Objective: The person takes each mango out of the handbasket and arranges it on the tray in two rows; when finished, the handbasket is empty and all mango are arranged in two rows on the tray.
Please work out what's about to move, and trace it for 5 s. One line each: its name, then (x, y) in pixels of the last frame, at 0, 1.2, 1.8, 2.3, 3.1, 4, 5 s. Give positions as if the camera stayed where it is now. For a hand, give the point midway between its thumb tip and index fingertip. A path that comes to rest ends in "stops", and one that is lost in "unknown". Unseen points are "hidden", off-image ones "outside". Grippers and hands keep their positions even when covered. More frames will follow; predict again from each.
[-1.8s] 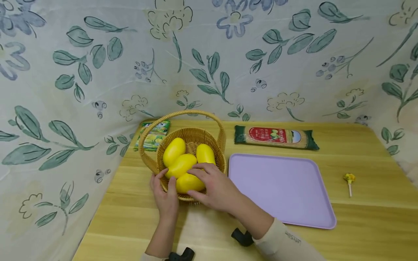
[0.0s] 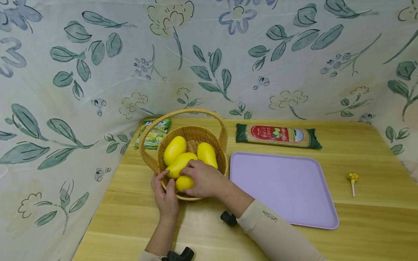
yellow mango: (187, 183) (215, 170) (246, 162) (244, 156) (240, 156) stops
right hand: (185, 184) (212, 160) (248, 149) (251, 143) stops

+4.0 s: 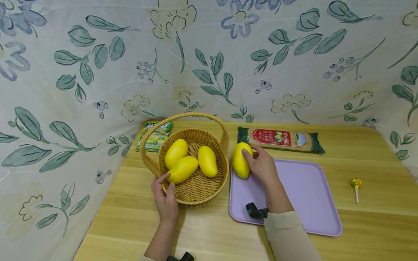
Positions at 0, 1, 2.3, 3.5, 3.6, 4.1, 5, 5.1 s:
right hand: (251, 148) (251, 149) (203, 157) (203, 153) (203, 153) (205, 154) (204, 153) (207, 159)

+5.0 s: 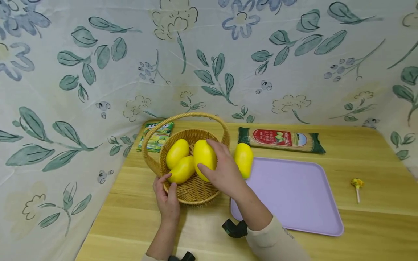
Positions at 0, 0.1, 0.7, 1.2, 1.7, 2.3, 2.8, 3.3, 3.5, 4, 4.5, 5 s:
yellow mango: (204, 159) (209, 165) (241, 179) (275, 160) (285, 158) (290, 162) (290, 166) stops
right hand: (205, 153) (209, 159) (242, 174) (279, 153) (293, 151) (296, 155) (297, 158) (299, 159) (301, 158) (308, 147) (245, 162) (193, 166)

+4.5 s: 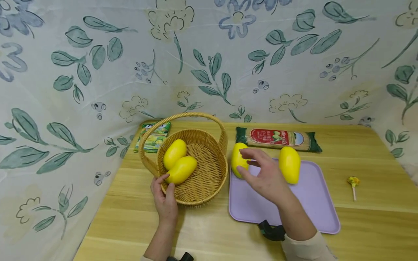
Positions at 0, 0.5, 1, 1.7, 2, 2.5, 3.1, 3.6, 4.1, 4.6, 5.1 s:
yellow mango: (182, 169) (182, 169) (180, 168) (180, 169) (180, 169) (179, 170) (180, 161) (185, 155) (193, 169) (226, 171) (258, 168)
right hand: (242, 161) (191, 167) (179, 162) (181, 164) (181, 166) (183, 166) (183, 158) (191, 153) (199, 166) (228, 167) (254, 163)

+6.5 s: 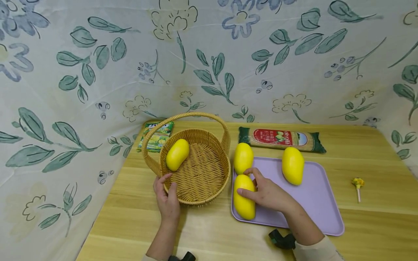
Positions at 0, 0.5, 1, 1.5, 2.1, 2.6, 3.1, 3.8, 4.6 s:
right hand: (244, 183) (242, 183) (242, 184) (242, 184) (242, 184) (243, 184) (249, 177) (199, 175) (174, 139)

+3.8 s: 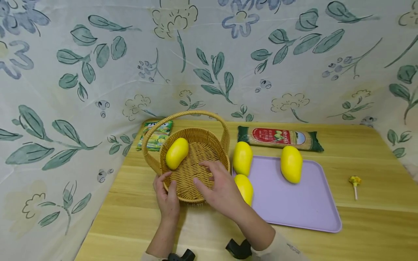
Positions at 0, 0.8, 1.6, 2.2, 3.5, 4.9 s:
yellow mango: (177, 153) (177, 153) (175, 152) (174, 155) (190, 158) (278, 190)
right hand: (199, 173) (174, 137) (177, 146) (176, 149) (188, 153) (278, 185)

